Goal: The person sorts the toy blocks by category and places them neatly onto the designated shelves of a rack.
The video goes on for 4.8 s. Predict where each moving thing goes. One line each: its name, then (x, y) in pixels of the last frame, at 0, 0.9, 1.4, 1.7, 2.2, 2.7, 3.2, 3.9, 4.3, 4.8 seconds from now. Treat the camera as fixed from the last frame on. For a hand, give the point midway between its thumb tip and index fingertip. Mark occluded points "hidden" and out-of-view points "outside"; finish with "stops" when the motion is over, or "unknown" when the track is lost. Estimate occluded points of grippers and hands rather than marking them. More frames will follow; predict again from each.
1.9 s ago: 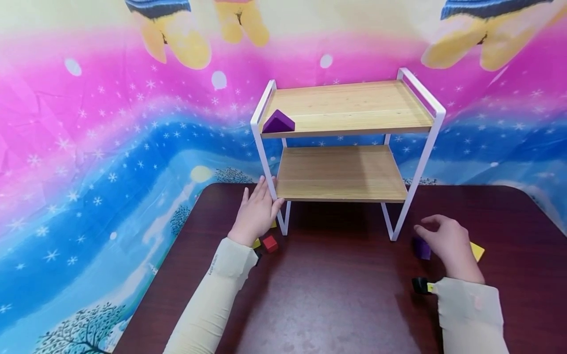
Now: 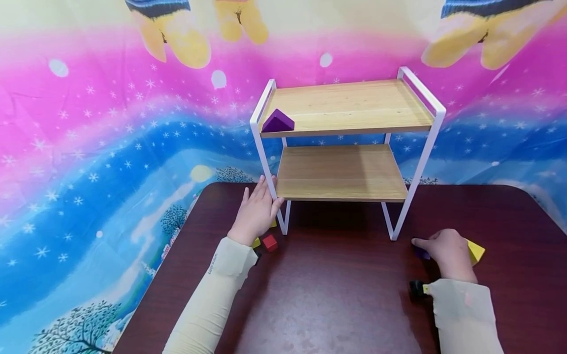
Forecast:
purple triangular block: (422, 253) (421, 253) (420, 251) (420, 250) (419, 248) (419, 244) (420, 238) (422, 234) stops
right hand: (423, 250) (425, 251) (424, 249) (425, 247) (425, 246) (425, 242) (426, 238) stops

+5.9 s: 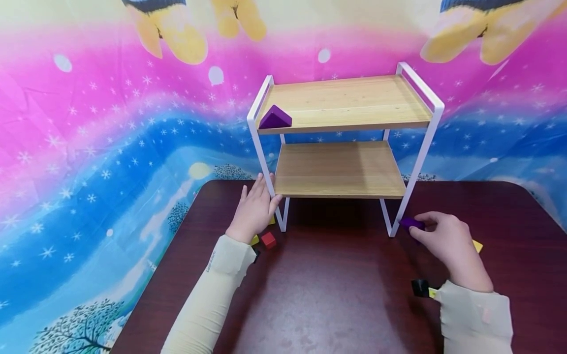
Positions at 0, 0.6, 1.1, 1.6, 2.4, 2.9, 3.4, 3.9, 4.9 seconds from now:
purple triangular block: (413, 224) (412, 220) (411, 218) (408, 216) (402, 214) (394, 211) (390, 208) (387, 203) (378, 188)
right hand: (417, 226) (418, 222) (419, 219) (415, 217) (410, 215) (401, 211) (397, 210) (394, 205) (385, 189)

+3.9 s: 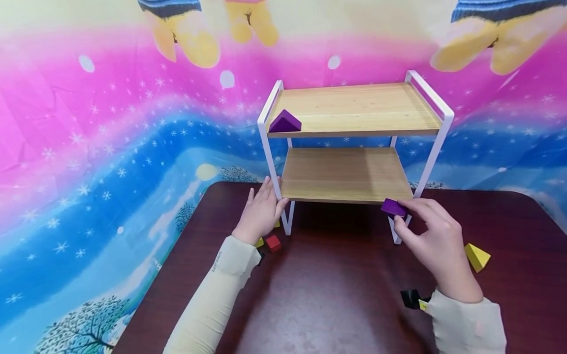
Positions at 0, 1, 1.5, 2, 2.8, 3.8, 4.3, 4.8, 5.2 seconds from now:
purple triangular block: (394, 208) (385, 194) (383, 188) (385, 184) (385, 174) (377, 159) (379, 154) (376, 139) (375, 129)
right hand: (401, 211) (393, 195) (390, 190) (393, 186) (392, 176) (383, 162) (385, 155) (382, 140) (380, 129)

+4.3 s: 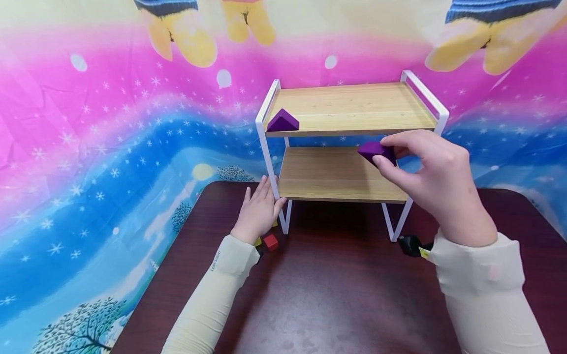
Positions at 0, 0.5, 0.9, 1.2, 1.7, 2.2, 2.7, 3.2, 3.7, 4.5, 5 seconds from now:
purple triangular block: (377, 152) (373, 137) (372, 127) (374, 122) (367, 113) (356, 113) (344, 114) (336, 118) (332, 120) stops
right hand: (382, 154) (380, 138) (378, 128) (379, 122) (375, 114) (362, 112) (349, 112) (339, 115) (333, 118) stops

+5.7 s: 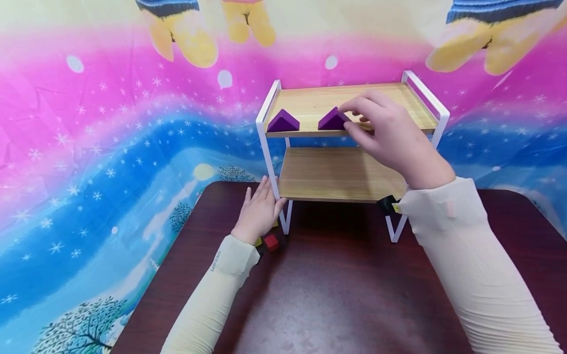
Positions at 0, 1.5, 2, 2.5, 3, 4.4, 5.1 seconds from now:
right hand: (345, 118) (387, 155) (401, 167) (410, 190) (418, 198) (434, 211) (453, 214)

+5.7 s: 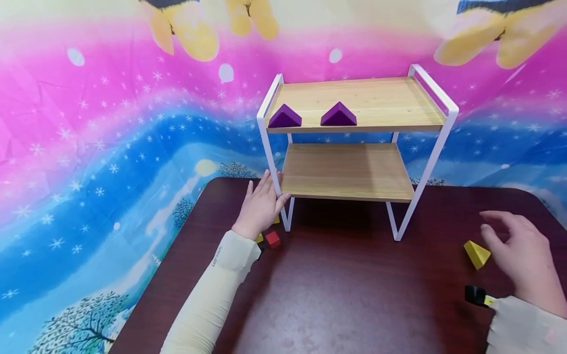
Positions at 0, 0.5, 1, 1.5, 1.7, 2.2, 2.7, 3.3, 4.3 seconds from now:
right hand: (491, 222) (499, 233) (499, 242) (492, 248) (491, 250) (487, 252) (476, 250) (480, 251) (482, 254)

